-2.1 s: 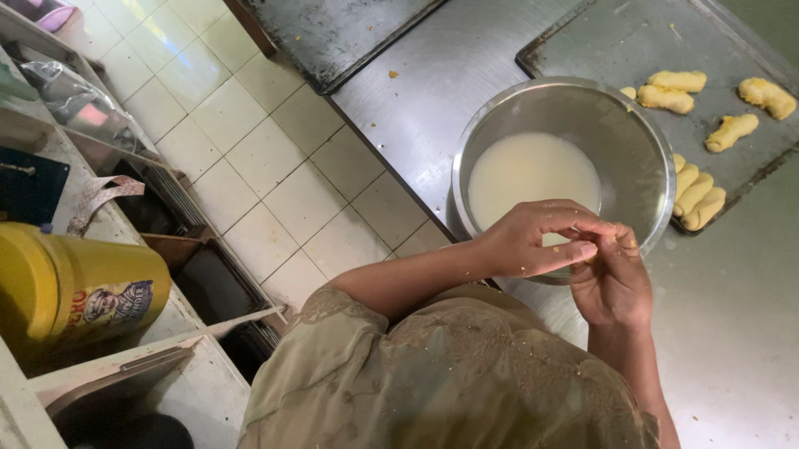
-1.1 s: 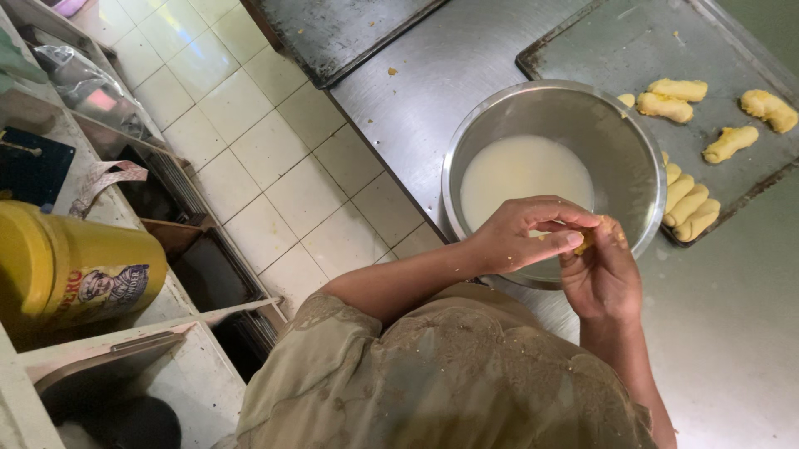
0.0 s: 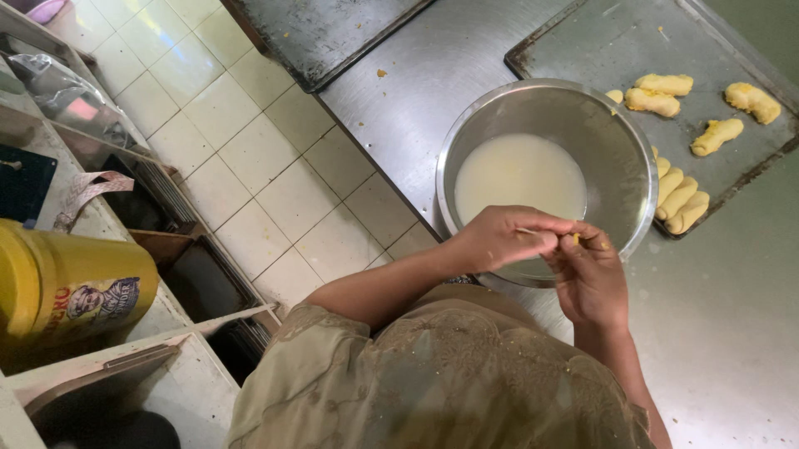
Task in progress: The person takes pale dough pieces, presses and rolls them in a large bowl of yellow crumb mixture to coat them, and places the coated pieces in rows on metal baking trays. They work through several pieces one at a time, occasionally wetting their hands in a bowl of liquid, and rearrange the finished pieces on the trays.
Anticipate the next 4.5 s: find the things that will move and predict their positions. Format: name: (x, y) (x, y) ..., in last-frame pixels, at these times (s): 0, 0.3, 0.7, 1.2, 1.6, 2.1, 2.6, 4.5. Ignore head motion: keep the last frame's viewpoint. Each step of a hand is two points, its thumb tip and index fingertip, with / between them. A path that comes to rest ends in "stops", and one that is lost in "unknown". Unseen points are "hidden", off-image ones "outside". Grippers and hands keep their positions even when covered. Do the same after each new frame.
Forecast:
small yellow dough lump: (574, 238) (570, 248) (562, 264) (578, 271) (610, 267) (552, 237) (637, 188) hidden
left hand: (549, 241)/(566, 226) (552, 263)/(567, 234) (530, 272)/(553, 242) (543, 276)/(571, 247) (573, 262)/(599, 236) (517, 205)/(531, 182) (580, 202)/(605, 181) (616, 132)/(613, 124)
right hand: (572, 237)/(569, 225) (567, 236)/(571, 220) (544, 260)/(548, 254) (590, 274)/(585, 271) (631, 264)/(624, 261) (568, 230)/(560, 230) (623, 191)/(625, 174) unknown

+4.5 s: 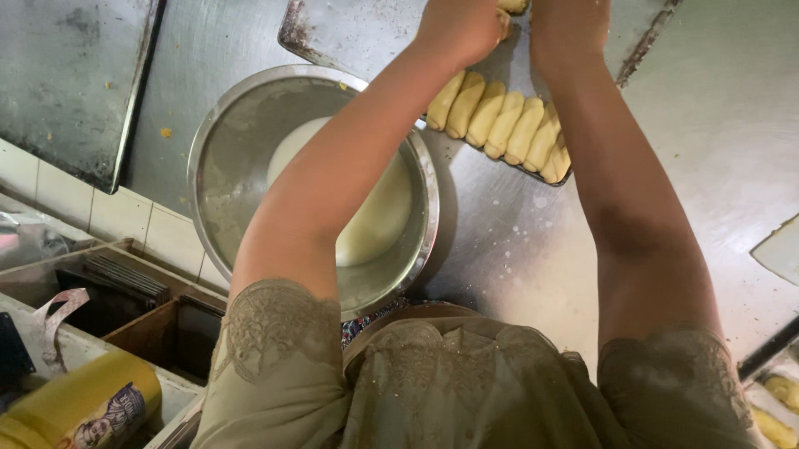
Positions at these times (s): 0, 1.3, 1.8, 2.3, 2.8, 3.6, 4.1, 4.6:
small yellow dough lump: hidden hidden hidden hidden (563, 152) (565, 83) (566, 37) (524, 149)

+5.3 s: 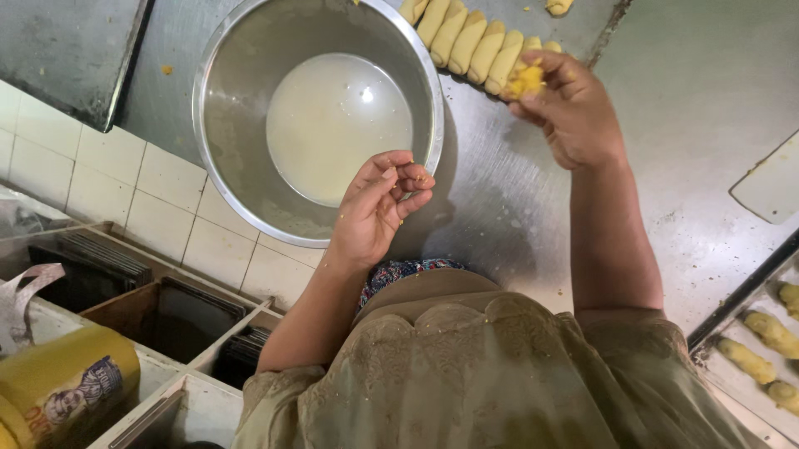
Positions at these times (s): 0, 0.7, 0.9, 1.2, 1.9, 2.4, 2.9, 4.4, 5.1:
small yellow dough lump: (526, 81) (431, 168) (437, 153) (428, 142) (427, 146) (429, 150) (433, 149) (423, 171) (492, 179)
left hand: (388, 170)/(405, 158) (415, 147)/(440, 128) (419, 145)/(437, 123) (419, 142)/(427, 122) (423, 176)/(415, 138) (421, 177)/(411, 156) (420, 178)/(414, 148) (405, 191)/(405, 167) (450, 186)/(458, 162)
right hand: (532, 87)/(528, 57) (429, 172)/(423, 150) (428, 166)/(427, 136) (422, 158)/(415, 132) (430, 150)/(428, 119) (435, 151)/(431, 127) (440, 146)/(439, 127) (431, 168)/(433, 138) (487, 188)/(493, 165)

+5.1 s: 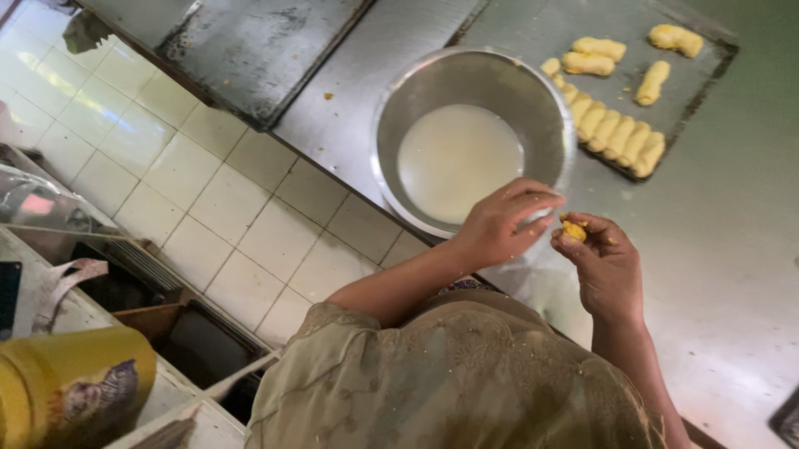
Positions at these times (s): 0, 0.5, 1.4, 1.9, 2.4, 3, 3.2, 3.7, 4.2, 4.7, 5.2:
small yellow dough lump: (573, 231) (600, 215) (548, 213) (542, 220) hidden hidden hidden hidden hidden (594, 92) (616, 202)
smooth pale dough roll: (599, 47) (599, 47) (599, 47) hidden hidden (569, 97) (577, 96) (578, 92) (562, 101) (576, 88) (599, 67)
pale dough roll with yellow smears: (588, 64) (588, 64) (588, 64) (587, 62) (586, 61) (579, 92) (590, 86) (613, 84) stops
slim pale dough roll: (652, 82) (652, 82) (652, 82) (652, 82) (652, 82) (652, 48) (650, 57) (633, 92) (649, 84) stops
lumpy yellowish dough roll: (675, 40) (675, 40) (675, 40) hidden hidden (640, 45) (641, 49) (644, 86) (654, 89) (669, 81) (669, 81)
left hand: (546, 223)/(560, 201) (561, 211)/(566, 194) (535, 187)/(561, 188) (534, 189)/(562, 196) (566, 89)/(557, 63) (544, 122)/(565, 88) (555, 123)/(574, 87) (603, 106)/(589, 95) (573, 79)/(569, 82) (601, 70)/(602, 68) (594, 150)/(604, 155)
right hand: (568, 237)/(573, 219) (601, 222)/(598, 203) (556, 213)/(560, 191) (561, 232)/(557, 215) (602, 100)/(626, 99) (615, 76)/(627, 40) (619, 93)/(645, 45) (607, 107)/(642, 88) (639, 112)/(635, 105) (601, 94)/(609, 84) (637, 184)/(615, 184)

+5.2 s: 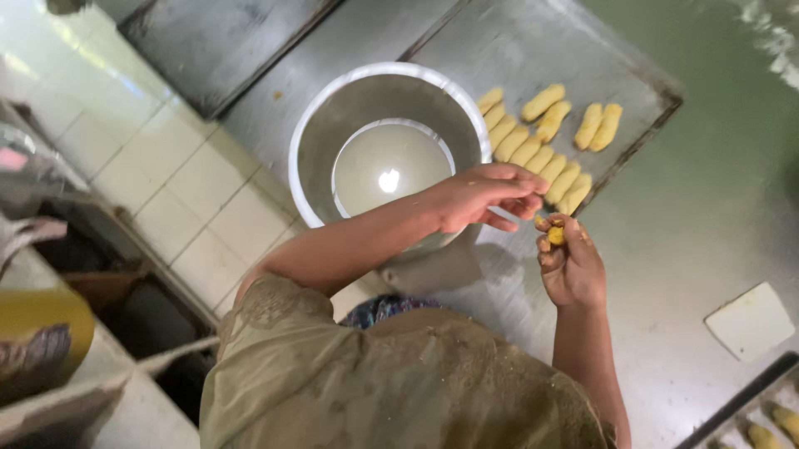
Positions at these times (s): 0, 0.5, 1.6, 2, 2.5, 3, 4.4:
small yellow dough lump: (556, 234) (463, 229) (466, 235) (464, 238) (459, 236) (451, 236) (451, 238)
left hand: (527, 183)/(540, 189) (411, 187)/(431, 188) (407, 186)/(428, 193) stops
right hand: (576, 220)/(557, 217) (454, 228)/(451, 223) (464, 235)/(463, 235) (460, 238)/(461, 237) (456, 236)/(456, 235) (448, 236)/(447, 238) (445, 236)/(445, 237)

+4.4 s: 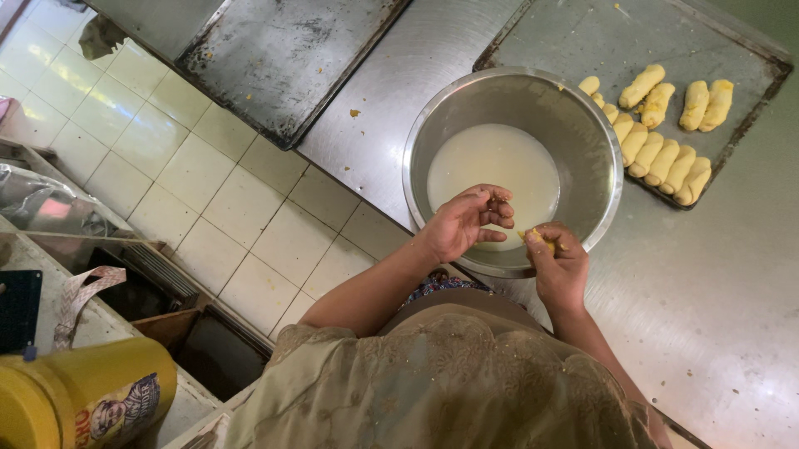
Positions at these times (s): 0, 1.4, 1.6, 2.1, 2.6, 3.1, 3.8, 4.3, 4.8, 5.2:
small yellow dough lump: (539, 238) (535, 197) (535, 198) (533, 198) (529, 200) (527, 202) (507, 209) hidden hidden hidden
left hand: (483, 193)/(505, 196) (513, 239)/(517, 197) (514, 240)/(518, 197) (513, 241)/(517, 199) (514, 241)/(514, 202) (513, 242)/(514, 204) (488, 244)/(494, 209) (486, 231)/(502, 195) (559, 155)/(586, 123) (536, 136)/(554, 104)
right hand: (532, 237)/(531, 238) (527, 230)/(520, 207) (526, 230)/(521, 208) (527, 230)/(520, 209) (524, 230)/(518, 209) (525, 230)/(519, 211) (503, 242)/(500, 217) (497, 229)/(506, 198) (584, 150)/(593, 127) (577, 126)/(584, 115)

